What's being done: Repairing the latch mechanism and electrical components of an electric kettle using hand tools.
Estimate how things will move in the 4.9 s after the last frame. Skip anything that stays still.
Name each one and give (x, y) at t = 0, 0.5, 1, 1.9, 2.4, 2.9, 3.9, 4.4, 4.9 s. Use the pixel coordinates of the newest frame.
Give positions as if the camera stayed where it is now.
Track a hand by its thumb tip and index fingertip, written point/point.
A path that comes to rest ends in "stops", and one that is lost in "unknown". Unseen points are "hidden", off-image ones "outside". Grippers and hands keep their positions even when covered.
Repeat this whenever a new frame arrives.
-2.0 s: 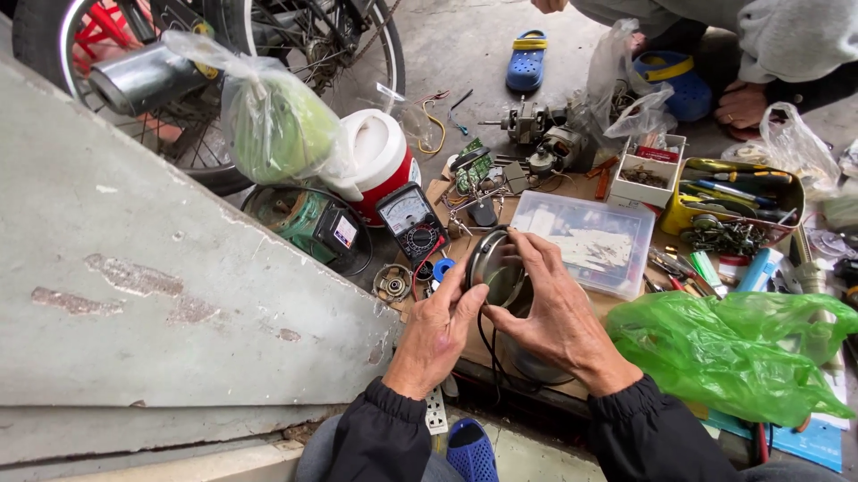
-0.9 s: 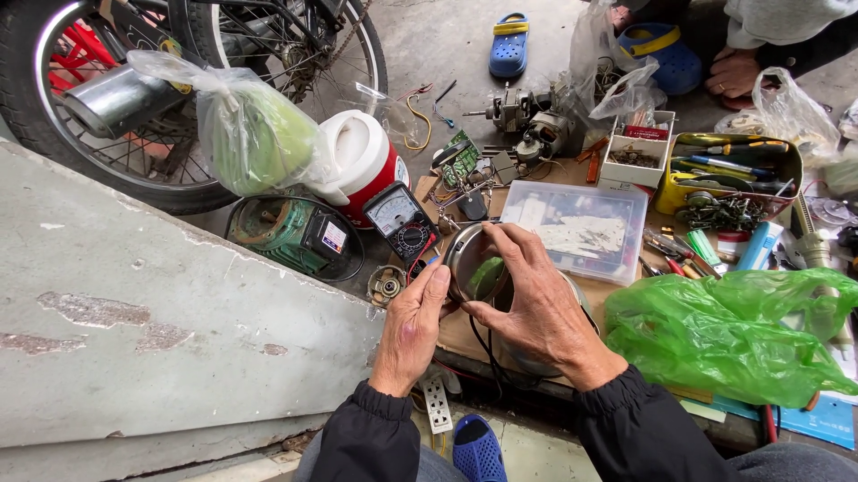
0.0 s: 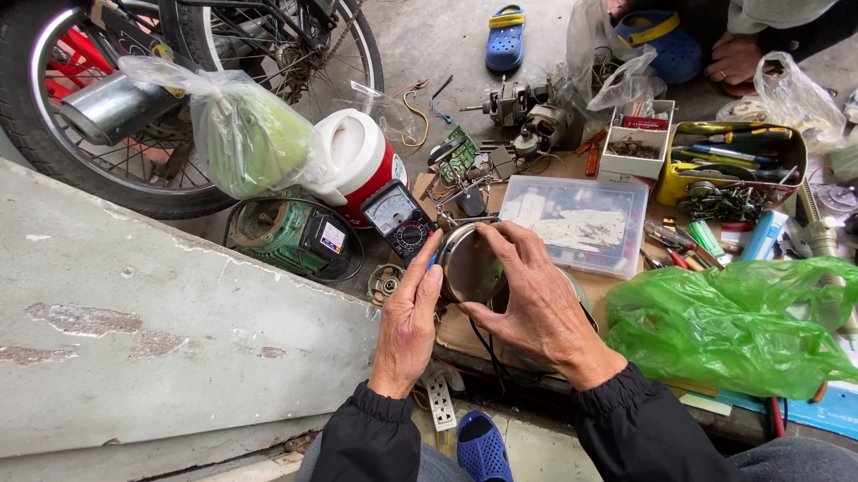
round hinged kettle lid: (471, 264) (470, 261) (467, 266) (454, 256) (444, 246) (450, 249) (440, 245) (435, 247) (424, 250)
green plastic bag: (728, 325) (728, 325) (728, 325) (728, 325) (728, 325) (678, 273) (640, 230) (644, 242) (641, 232)
left hand: (437, 271)/(443, 234) (441, 262)/(449, 238) (434, 264)/(443, 242) (473, 282)/(449, 273) (464, 271)/(444, 269) (471, 272)/(461, 272) (462, 270)/(453, 262) (456, 273)/(446, 263) (446, 276)/(437, 261)
right hand: (470, 307)/(476, 219) (461, 309)/(481, 220) (457, 311)/(475, 224) (568, 309)/(615, 214) outside (646, 317)/(694, 274) (631, 306)/(652, 269) (661, 293)/(704, 247) (666, 265)/(656, 236)

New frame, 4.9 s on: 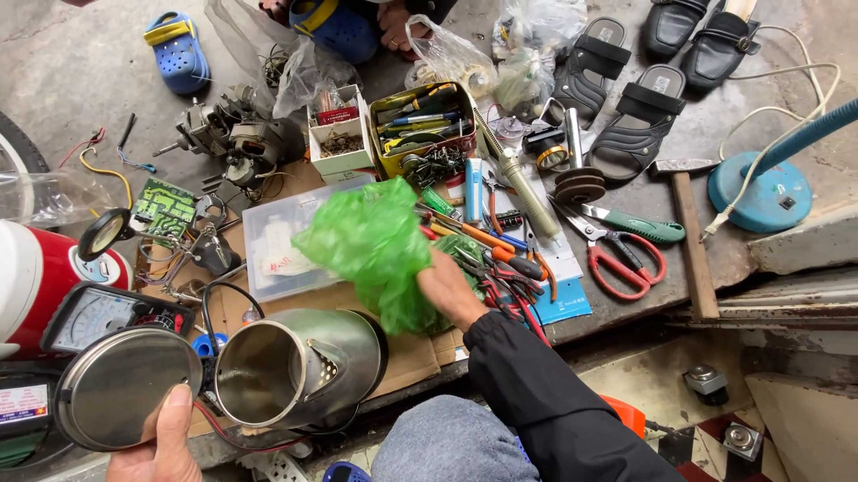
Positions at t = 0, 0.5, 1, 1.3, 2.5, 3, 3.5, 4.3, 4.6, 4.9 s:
round hinged kettle lid: (129, 388) (128, 380) (136, 375) (140, 372) (145, 373) (145, 370) (147, 371) (166, 367) (140, 361) (113, 367)
green plastic bag: (373, 249) (403, 225) (426, 108) (476, 98) hidden (647, 202) stops
left hand: (180, 401)/(161, 388) (173, 394)/(171, 391) (178, 390)/(177, 386) (185, 386)/(181, 381) (190, 387)/(181, 383) (188, 384)/(177, 382) (192, 382)/(187, 380) (201, 379)/(200, 378) (175, 375)/(166, 373) (146, 374)/(126, 371)
right hand: (414, 266)/(401, 237) (455, 145)/(433, 119) (504, 135)/(485, 116) (545, 95)/(526, 76) unknown

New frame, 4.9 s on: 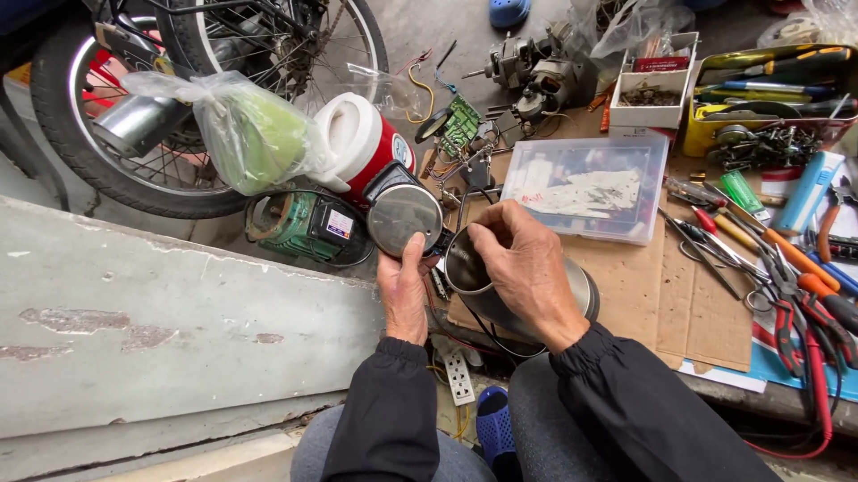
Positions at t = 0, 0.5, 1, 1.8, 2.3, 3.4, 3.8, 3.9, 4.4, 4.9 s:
round hinged kettle lid: (405, 221) (400, 225) (401, 227) (443, 235) (442, 234) (448, 227) (451, 224) (446, 224) stops
left hand: (422, 235)/(408, 228) (417, 241)/(402, 233) (414, 245)/(399, 237) (462, 261)/(458, 249) (460, 258)/(459, 252) (473, 261)/(463, 246) (475, 261)/(461, 243) (473, 260)/(461, 244) (465, 259)/(455, 248) (472, 253)/(456, 255)
right hand: (474, 231)/(474, 230) (463, 241)/(460, 231) (466, 246)/(459, 235) (478, 252)/(480, 248) (468, 248)/(472, 250) (468, 239)/(476, 243) (461, 234)/(471, 244) (459, 233)/(469, 244) (462, 234)/(465, 244) (488, 255)/(471, 249)

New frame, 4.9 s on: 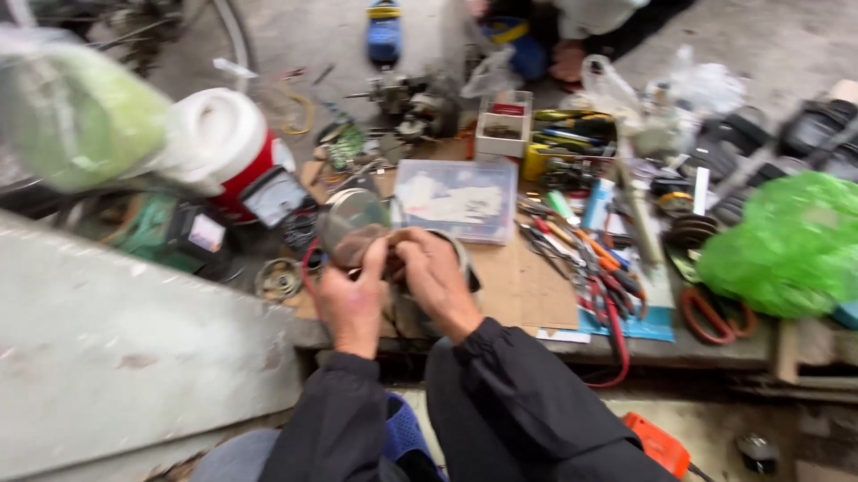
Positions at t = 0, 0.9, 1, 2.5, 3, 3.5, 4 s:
long screwdriver with orange and black handle: (607, 265) (615, 264) (645, 243) (495, 269) (502, 261) (509, 260) (512, 272)
right hand: (403, 248)/(384, 244) (637, 285)/(646, 277) (663, 261)/(666, 257) (514, 298)/(527, 266) (526, 258)/(538, 253) (535, 269)/(539, 251) (541, 275)/(540, 264)

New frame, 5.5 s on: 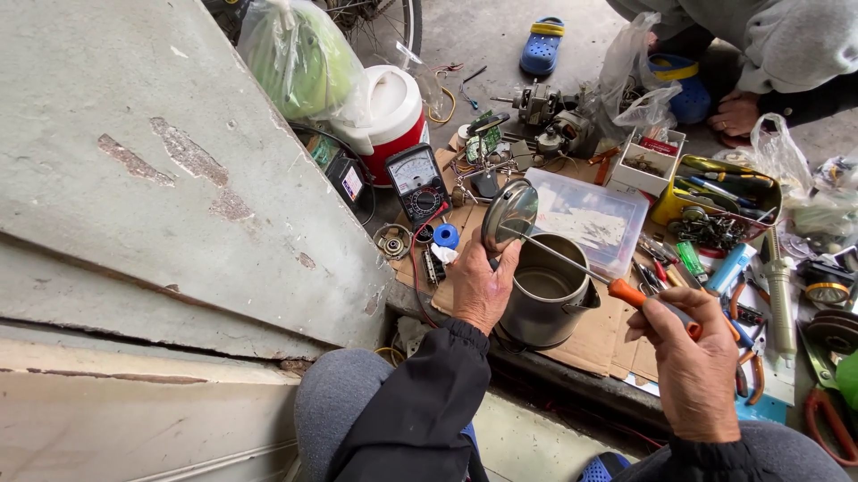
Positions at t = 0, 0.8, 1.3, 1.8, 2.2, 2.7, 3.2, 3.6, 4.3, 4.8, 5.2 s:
right hand: (659, 306)/(665, 295) (650, 309)/(661, 297) (653, 304)/(657, 298) (654, 302)/(646, 305) (651, 303)/(645, 308) (654, 301)/(641, 310) (646, 306)/(638, 310) (640, 316)/(645, 305) (648, 307)/(634, 306) (642, 311)/(640, 307) (650, 302)/(636, 311)

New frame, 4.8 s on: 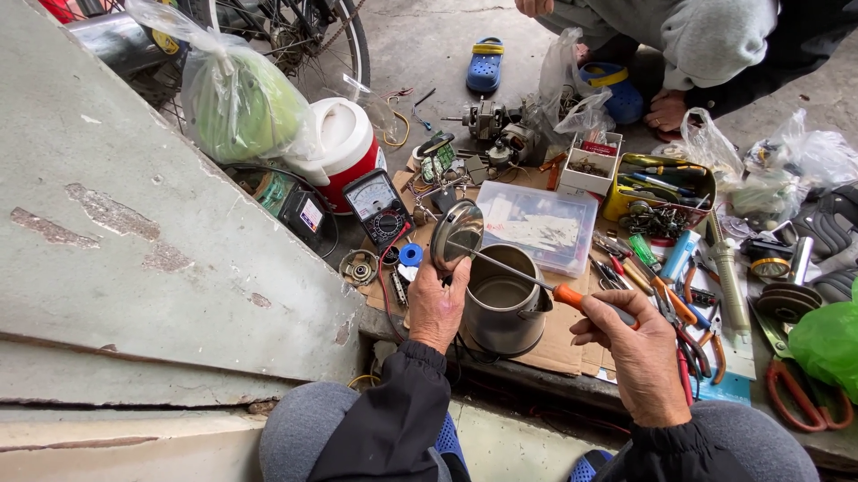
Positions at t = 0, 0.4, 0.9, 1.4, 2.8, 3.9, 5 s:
round hinged kettle lid: (457, 237) (458, 237) (501, 258) (508, 269) (508, 267) (511, 267) (506, 257)
long screwdriver with orange and black handle: (568, 296) (570, 299) (670, 302) (643, 309) (609, 308) stops
left hand: (467, 265)/(454, 263) (468, 265)/(456, 265) (475, 293)/(487, 240) (535, 322)/(533, 264) (503, 261)/(483, 232) (530, 294)/(500, 228) (498, 254)/(488, 228)
right hand: (593, 306)/(592, 303) (600, 296)/(589, 307) (696, 317)/(693, 307) (669, 321)/(664, 313) (712, 287)/(719, 264) (675, 303)/(683, 288) (669, 307)/(675, 288)

